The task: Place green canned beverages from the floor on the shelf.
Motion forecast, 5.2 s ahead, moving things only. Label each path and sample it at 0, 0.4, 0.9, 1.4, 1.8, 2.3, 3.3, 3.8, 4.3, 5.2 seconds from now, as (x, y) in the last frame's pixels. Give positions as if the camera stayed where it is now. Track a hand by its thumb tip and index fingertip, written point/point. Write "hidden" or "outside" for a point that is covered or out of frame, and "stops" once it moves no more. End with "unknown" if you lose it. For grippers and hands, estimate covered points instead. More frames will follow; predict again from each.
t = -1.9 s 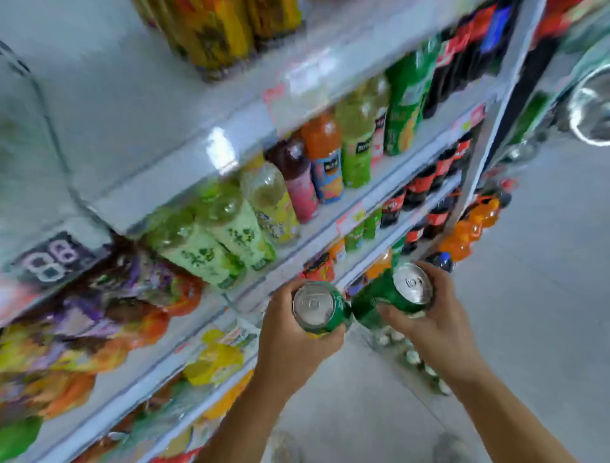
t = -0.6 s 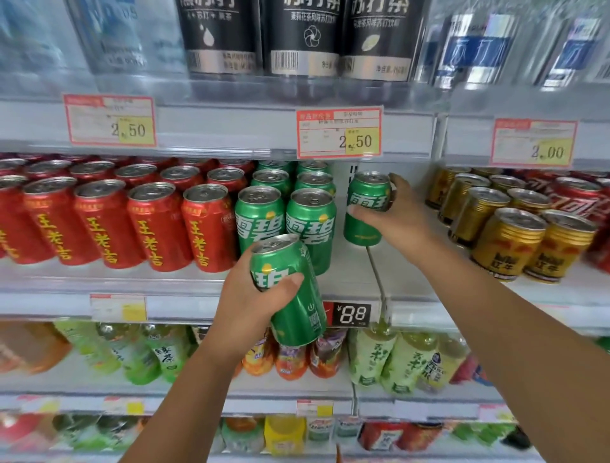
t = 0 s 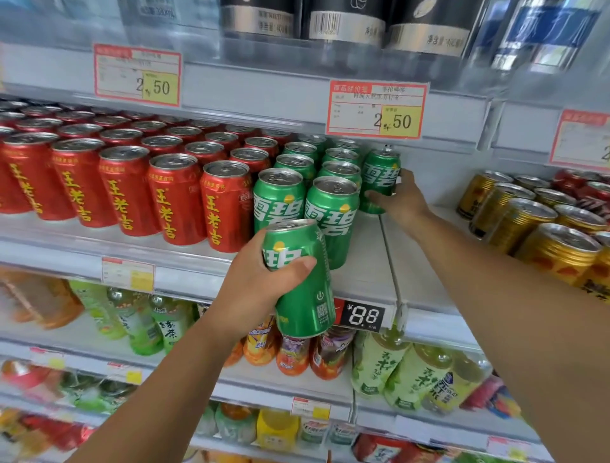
green Sprite can: (379, 180) (377, 176) (389, 164) (389, 164) (389, 164) (389, 164) (389, 164) hidden hidden hidden
green Sprite can: (299, 278) (300, 275) (325, 266) (405, 214) (383, 194) (375, 190) (381, 185) stops
left hand: (313, 264)/(310, 234) (315, 259)/(308, 234) (351, 261)/(332, 221) (345, 294)/(328, 262) (332, 300)/(323, 273) (333, 300)/(323, 273) (351, 313)/(353, 288) outside outside outside
right hand: (364, 194)/(392, 173) (363, 186)/(390, 167) (366, 288)/(380, 232) (381, 247)/(406, 212) (366, 219)/(383, 198) (368, 210)/(385, 189) (480, 269)/(491, 244) outside outside outside

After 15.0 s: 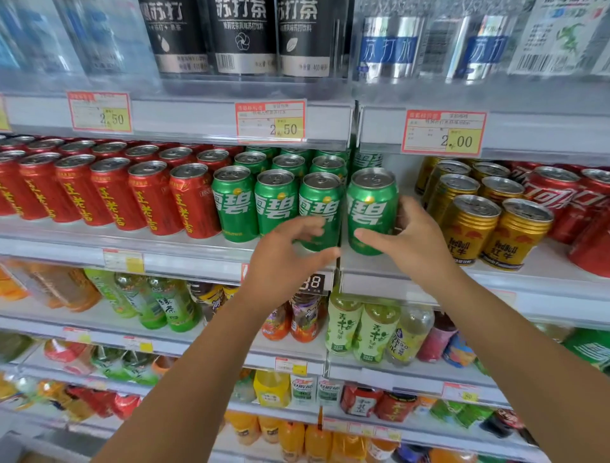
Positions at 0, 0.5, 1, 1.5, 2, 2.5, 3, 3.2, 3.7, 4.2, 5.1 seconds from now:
green Sprite can: (372, 210) (371, 188) (365, 182) stops
green Sprite can: outside outside outside outside outside outside outside outside outside (498, 293) (367, 208)
green Sprite can: outside outside outside outside outside outside outside outside (495, 437) (360, 279) (293, 255)
left hand: (341, 251)/(326, 219) (328, 274)/(316, 255) (325, 274)/(316, 256) (384, 327)/(386, 312) outside outside outside outside outside/(506, 414) (395, 296)/(361, 236) (311, 250)/(295, 220)
right hand: (354, 233)/(375, 199) (357, 204)/(386, 183) (357, 195)/(378, 170) (446, 274)/(449, 251) outside outside outside outside outside (454, 295)/(501, 270) (360, 227)/(392, 194)

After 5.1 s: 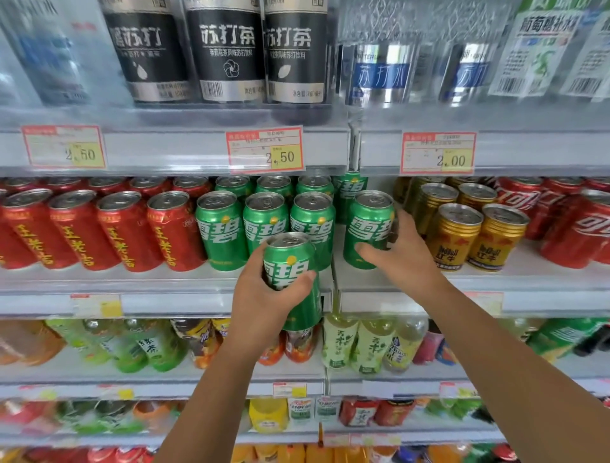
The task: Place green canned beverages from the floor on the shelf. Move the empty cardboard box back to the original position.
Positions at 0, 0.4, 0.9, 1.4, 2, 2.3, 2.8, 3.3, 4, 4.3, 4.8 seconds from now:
green Sprite can: (368, 229) (362, 222) (356, 211) (353, 196) (353, 196) (353, 196) (353, 196) (353, 196) (353, 196) (353, 196) hidden
green Sprite can: (292, 281) (294, 281) (294, 283) (297, 279) (376, 232) (363, 235) (359, 231) (358, 231) (357, 231) (354, 236) hidden
left hand: (311, 274)/(290, 244) (321, 271)/(285, 240) (312, 275)/(296, 249) (316, 274)/(296, 240) (329, 281)/(313, 256) (323, 297)/(306, 271) (324, 296)/(306, 272) (323, 296)/(305, 272) (322, 297)/(306, 273) (281, 345)/(269, 316) outside
right hand: (354, 244)/(381, 207) (350, 242)/(371, 214) (343, 230)/(365, 201) (363, 234)/(376, 199) (352, 255)/(373, 215) (342, 256)/(364, 224) (349, 255)/(369, 225) (345, 253)/(369, 223) (345, 250)/(391, 203) (356, 286)/(376, 252) outside

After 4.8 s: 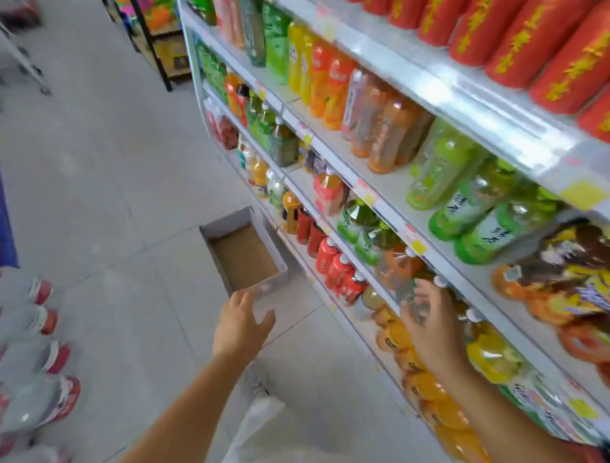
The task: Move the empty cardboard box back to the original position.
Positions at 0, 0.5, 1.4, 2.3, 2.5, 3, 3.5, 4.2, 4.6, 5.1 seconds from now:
empty white cardboard box: (243, 254) (243, 254) (241, 244) (220, 233) (194, 219) (99, 225) (91, 392) outside outside hidden
left hand: (272, 310)/(264, 291) (193, 252)/(180, 245) (221, 253)/(209, 252) (186, 245)/(180, 242) (153, 234)/(145, 229) (47, 267)/(18, 261) outside outside unknown
right hand: (401, 307)/(411, 285) (268, 244)/(277, 232) (262, 239)/(268, 231) (248, 216)/(247, 213) (223, 196)/(222, 192) (126, 172)/(120, 174) (43, 322)/(17, 342) outside unknown

